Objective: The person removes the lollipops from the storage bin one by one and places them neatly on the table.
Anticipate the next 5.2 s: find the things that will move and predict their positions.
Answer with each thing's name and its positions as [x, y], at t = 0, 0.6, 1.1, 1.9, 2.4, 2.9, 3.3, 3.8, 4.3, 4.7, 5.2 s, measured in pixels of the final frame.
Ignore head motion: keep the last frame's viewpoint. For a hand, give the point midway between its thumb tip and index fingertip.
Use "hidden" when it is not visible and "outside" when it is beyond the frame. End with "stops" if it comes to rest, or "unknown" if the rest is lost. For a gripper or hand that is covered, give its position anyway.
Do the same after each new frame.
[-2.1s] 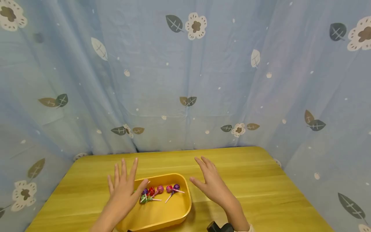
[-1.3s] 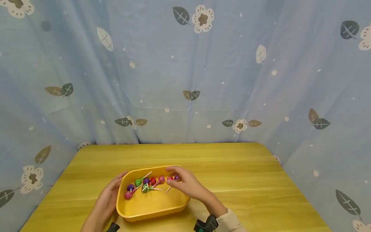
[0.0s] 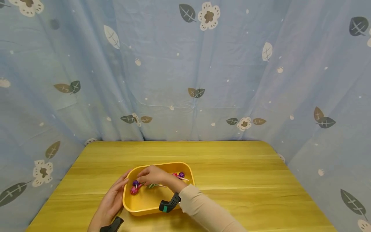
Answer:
purple lollipop: [136, 184] [134, 186] [132, 192] [137, 186] [151, 177] [174, 169] [188, 165] [197, 164] [200, 168] [201, 170] [201, 171]
right hand: [135, 180] [132, 189] [130, 193] [134, 186] [148, 178] [171, 168] [185, 162] [195, 162] [198, 165] [200, 168] [199, 169]

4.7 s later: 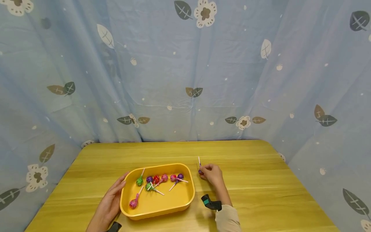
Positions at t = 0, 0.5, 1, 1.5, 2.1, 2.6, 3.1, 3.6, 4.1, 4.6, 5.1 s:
right hand: [199, 169] [198, 170] [198, 170] [199, 168] [198, 162] [180, 164] [154, 177] [138, 189] [132, 193] [127, 196] [125, 202]

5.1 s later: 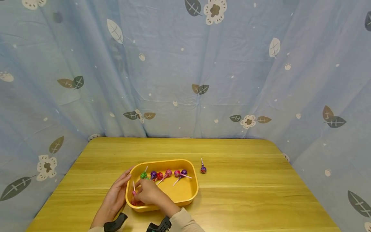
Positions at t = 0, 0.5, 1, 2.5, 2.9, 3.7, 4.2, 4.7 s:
pink lollipop: [135, 200] [135, 199] [143, 194] [182, 170] [192, 165] [206, 166] [211, 168] [211, 170]
right hand: [130, 195] [131, 193] [138, 190] [179, 163] [190, 159] [204, 160] [208, 163] [208, 165]

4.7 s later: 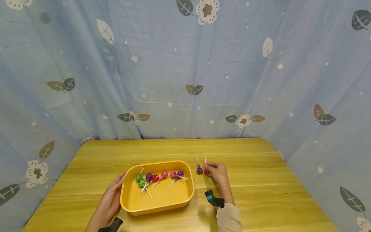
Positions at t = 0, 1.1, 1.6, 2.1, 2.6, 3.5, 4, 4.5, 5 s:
red lollipop: [155, 178] [155, 178] [155, 178] [155, 178] [155, 178] [151, 181] [144, 191] [138, 196] [142, 191]
right hand: [204, 165] [205, 166] [206, 161] [197, 157] [172, 158] [150, 177] [144, 187] [136, 198] [141, 193]

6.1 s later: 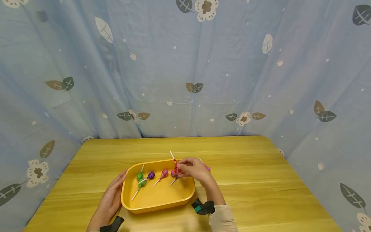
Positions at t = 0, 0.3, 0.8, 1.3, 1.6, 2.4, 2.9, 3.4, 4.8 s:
red lollipop: [177, 168] [184, 163] [200, 160] [210, 161] [212, 162] [212, 168] [212, 169] [213, 169] hidden
right hand: [176, 165] [183, 162] [199, 156] [208, 158] [211, 160] [212, 166] [211, 167] [212, 167] [200, 156]

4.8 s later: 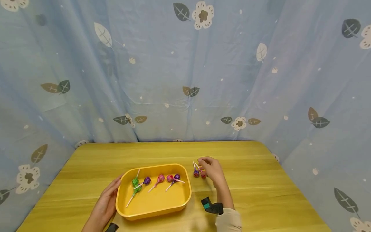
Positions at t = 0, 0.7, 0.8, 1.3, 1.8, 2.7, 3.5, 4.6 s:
purple lollipop: [147, 180] [147, 180] [147, 180] [147, 180] [144, 188] [146, 189] [155, 181] [174, 173]
right hand: [197, 160] [163, 170] [159, 173] [145, 176] [141, 185] [142, 187] [151, 179] [171, 169]

